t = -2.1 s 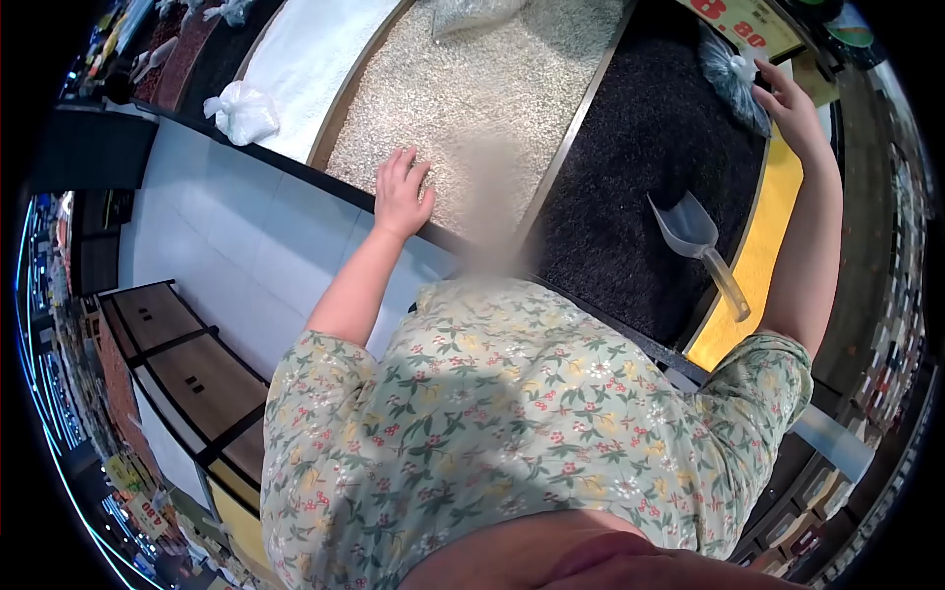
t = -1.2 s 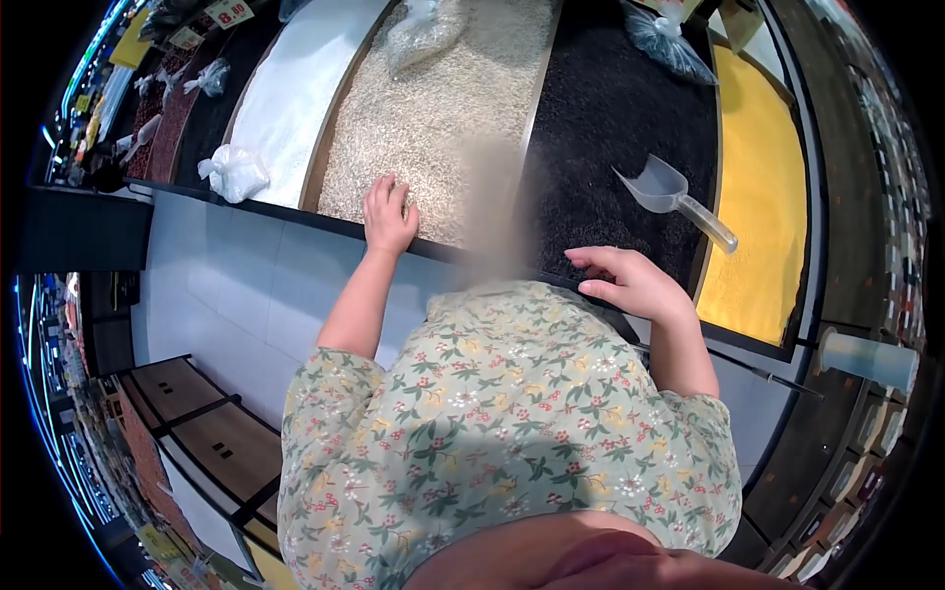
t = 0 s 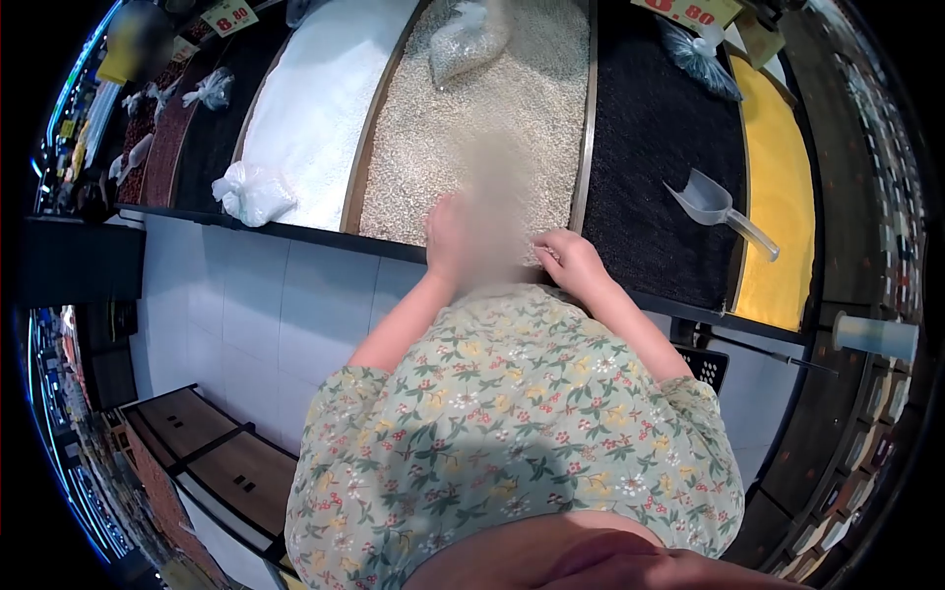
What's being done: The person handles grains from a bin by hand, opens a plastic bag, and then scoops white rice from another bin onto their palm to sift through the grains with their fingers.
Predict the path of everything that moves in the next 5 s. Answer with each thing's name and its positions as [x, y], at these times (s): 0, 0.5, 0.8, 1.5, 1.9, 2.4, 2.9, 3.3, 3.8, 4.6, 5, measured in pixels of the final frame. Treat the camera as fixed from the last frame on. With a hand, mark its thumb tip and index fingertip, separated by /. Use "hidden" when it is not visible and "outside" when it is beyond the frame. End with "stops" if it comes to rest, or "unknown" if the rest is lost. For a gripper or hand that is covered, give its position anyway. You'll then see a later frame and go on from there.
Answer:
clear plastic grain bag: [467, 46] [467, 46] [467, 46] [467, 46] [467, 46] [470, 21] [478, 37] [445, 205] [443, 229] [454, 238] [463, 237]
left hand: [468, 225]/[465, 206] [391, 207]/[392, 184] [392, 209]/[393, 183] [393, 214]/[396, 191] [392, 209]/[395, 186] [390, 206]/[392, 186] [388, 204]/[392, 184] [383, 203]/[384, 185] [424, 212]/[441, 200] [427, 225]/[435, 210] [437, 220]/[436, 213]
right hand: [542, 255]/[539, 244] [536, 233]/[535, 227] [549, 241]/[551, 238] [537, 232]/[537, 228] [493, 151]/[497, 136] [463, 31]/[486, 3] [464, 30]/[472, 20] [448, 156]/[453, 140] [435, 227]/[436, 208] [424, 242]/[425, 215] [432, 231]/[429, 206]

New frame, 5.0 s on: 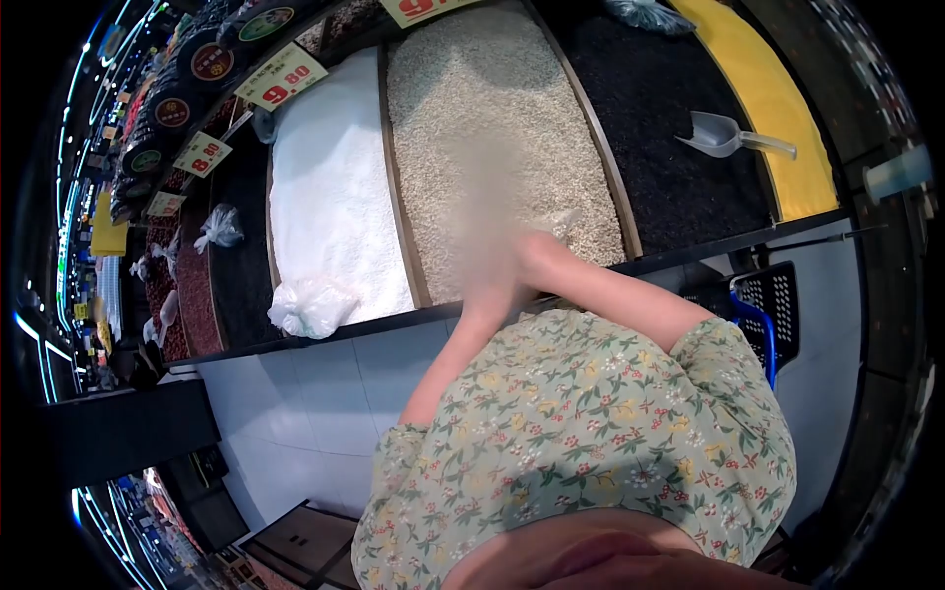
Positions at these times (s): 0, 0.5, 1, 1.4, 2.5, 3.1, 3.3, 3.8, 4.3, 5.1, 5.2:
clear plastic grain bag: [537, 265] [532, 264] [518, 268] [507, 262] [500, 245] stops
left hand: [511, 260]/[506, 255] [518, 272]/[516, 260] [519, 265]/[515, 254] [486, 232]/[484, 222] [496, 151]/[496, 149] [504, 162]/[503, 156] [501, 161]/[500, 155] [505, 168]/[501, 163] stops
right hand: [512, 272]/[498, 251] [520, 270]/[502, 258] [517, 261]/[502, 247] [513, 259]/[516, 253] [469, 69]/[459, 78] [463, 70]/[460, 77] [462, 70]/[461, 78] [450, 79]/[447, 77] [440, 81]/[440, 75] stops

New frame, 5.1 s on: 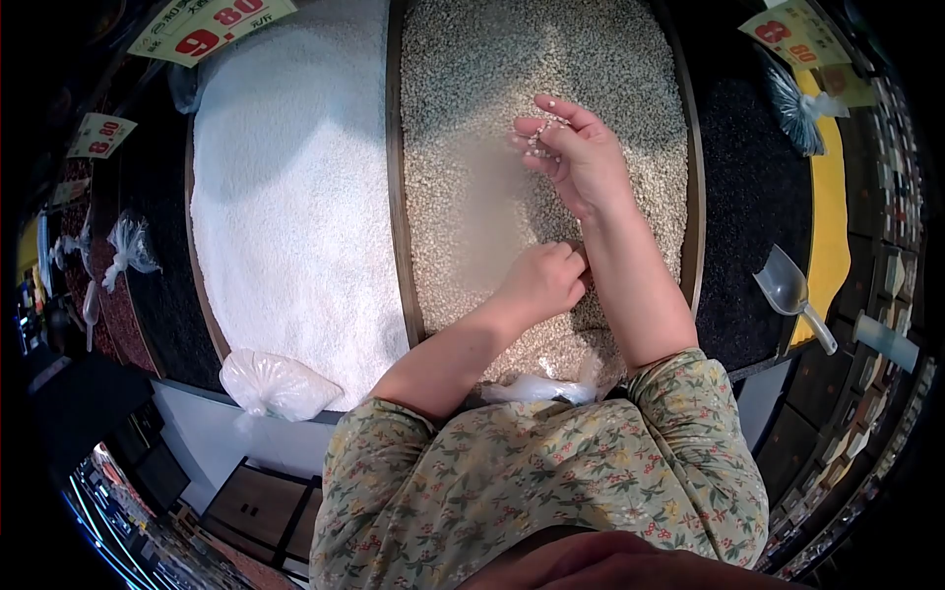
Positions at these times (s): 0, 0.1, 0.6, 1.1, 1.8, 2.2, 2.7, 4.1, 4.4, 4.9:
small handful of beige grains: [539, 136] [539, 137] [546, 159] [540, 184] [539, 190] [539, 189] [530, 187] hidden hidden hidden
left hand: [577, 279]/[578, 265] [577, 278]/[578, 264] [554, 234]/[556, 223] [532, 203]/[534, 189] [531, 197]/[528, 193] [529, 205]/[529, 199] [527, 203]/[528, 197] [533, 207]/[538, 193] stops
right hand: [544, 128]/[537, 102] [543, 131]/[537, 103] [549, 154]/[541, 128] [542, 185]/[531, 161] [545, 190]/[531, 170] [546, 189]/[530, 172] [547, 194]/[534, 168] [608, 188]/[613, 183] [752, 174]/[756, 175] [749, 235]/[764, 221]

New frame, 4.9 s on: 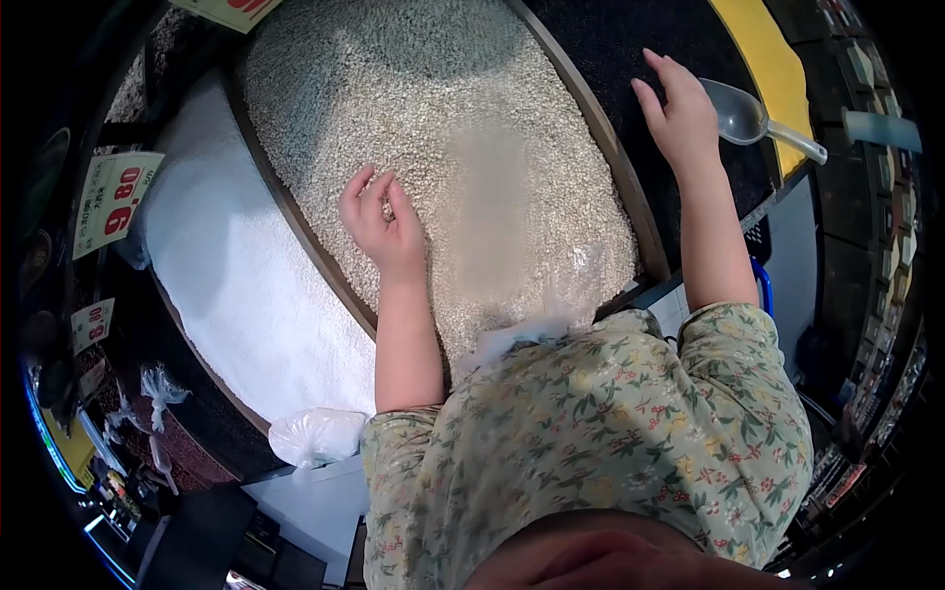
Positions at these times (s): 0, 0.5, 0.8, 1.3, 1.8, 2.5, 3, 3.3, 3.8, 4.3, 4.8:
clear plastic grain bag: [529, 322] [533, 322] [524, 338] [519, 339] [564, 335] [569, 362] [568, 363] [567, 383] [538, 336] [523, 348] [441, 264]
left hand: [397, 185]/[392, 174] [447, 295]/[445, 285] [503, 373]/[479, 349] [487, 398]/[464, 377] [528, 395]/[522, 381] [519, 428]/[522, 415] [517, 435]/[517, 430] [563, 458]/[570, 458] [517, 422]/[482, 409] [437, 452]/[441, 439] [394, 396]/[391, 392]
right hand: [637, 81]/[647, 57] [564, 325]/[538, 297] [554, 349]/[534, 322] [579, 356]/[569, 333] [655, 342]/[653, 318] [608, 429]/[596, 437] [605, 443]/[607, 438] [568, 451]/[554, 434] [555, 405]/[546, 381] [629, 433]/[581, 436] [455, 59]/[465, 86]

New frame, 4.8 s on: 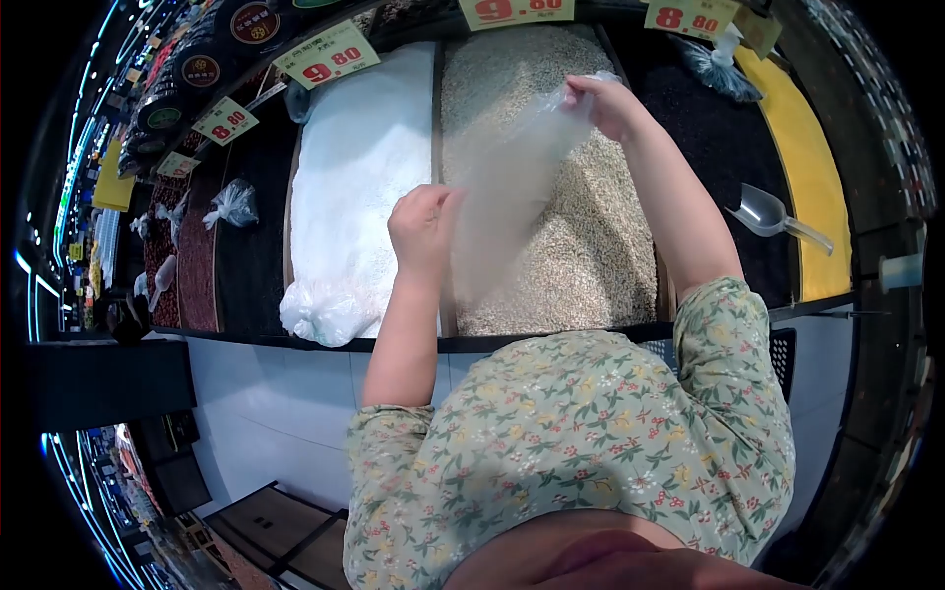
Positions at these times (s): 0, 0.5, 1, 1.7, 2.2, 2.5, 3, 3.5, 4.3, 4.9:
clear plastic grain bag: [517, 174] [528, 145] [526, 130] [519, 92] [494, 85] [482, 102] [514, 172] [600, 263] [594, 313] [617, 282]
left hand: [457, 194]/[455, 195] [524, 199]/[513, 197] [490, 157]/[495, 168] [455, 43]/[471, 57] [411, 7]/[430, 16] [379, 19]/[417, 22] [353, 239]/[328, 223] [585, 336]/[563, 298] [592, 378]/[600, 350] [577, 342]/[576, 298]
right hand: [566, 78]/[566, 92] [570, 69]/[551, 73] [566, 95]/[558, 99] [552, 86]/[544, 94] [551, 75]/[532, 89] [548, 84]/[527, 101] [610, 139]/[592, 124] [555, 340]/[552, 326] [591, 314]/[595, 271] [648, 263]/[643, 252]

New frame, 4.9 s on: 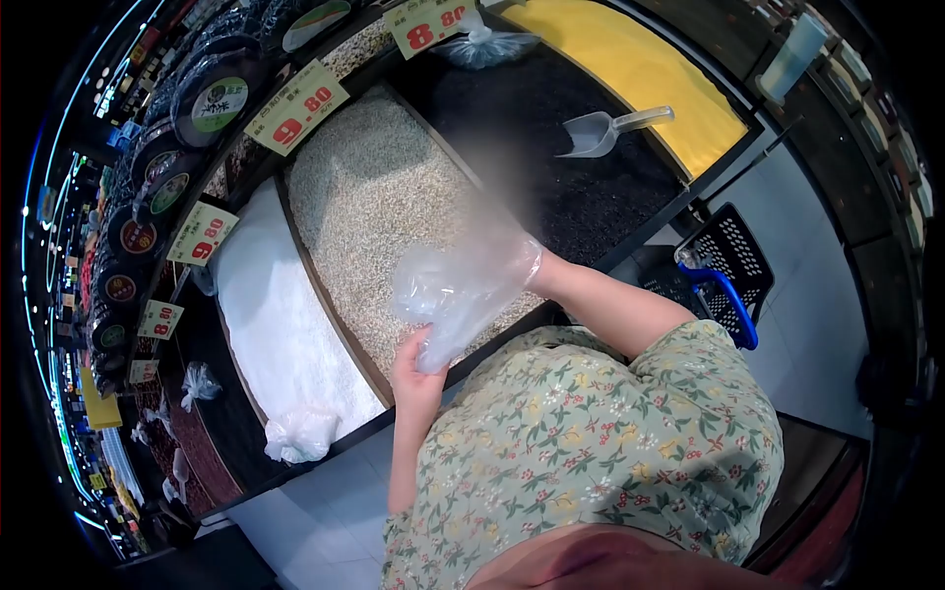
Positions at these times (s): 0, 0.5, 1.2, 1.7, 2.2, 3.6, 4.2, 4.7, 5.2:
clear plastic grain bag: [458, 292] [447, 326] [489, 315] [437, 341] [413, 367] [377, 228] [360, 135] stops
left hand: [449, 360]/[425, 327] [381, 343]/[393, 323] [474, 375]/[466, 341] [390, 369]/[378, 353] [367, 390]/[354, 381] [330, 422]/[321, 409] [335, 454]/[333, 448] [302, 456]/[295, 456] [288, 438]/[275, 439]
right hand: [481, 259]/[474, 253] [540, 306]/[507, 289] [519, 252]/[508, 240] [479, 315]/[463, 301] [444, 359]/[423, 340] [412, 212]/[412, 208] [384, 137]/[407, 118] [430, 160]/[439, 140] [407, 267]/[410, 252]

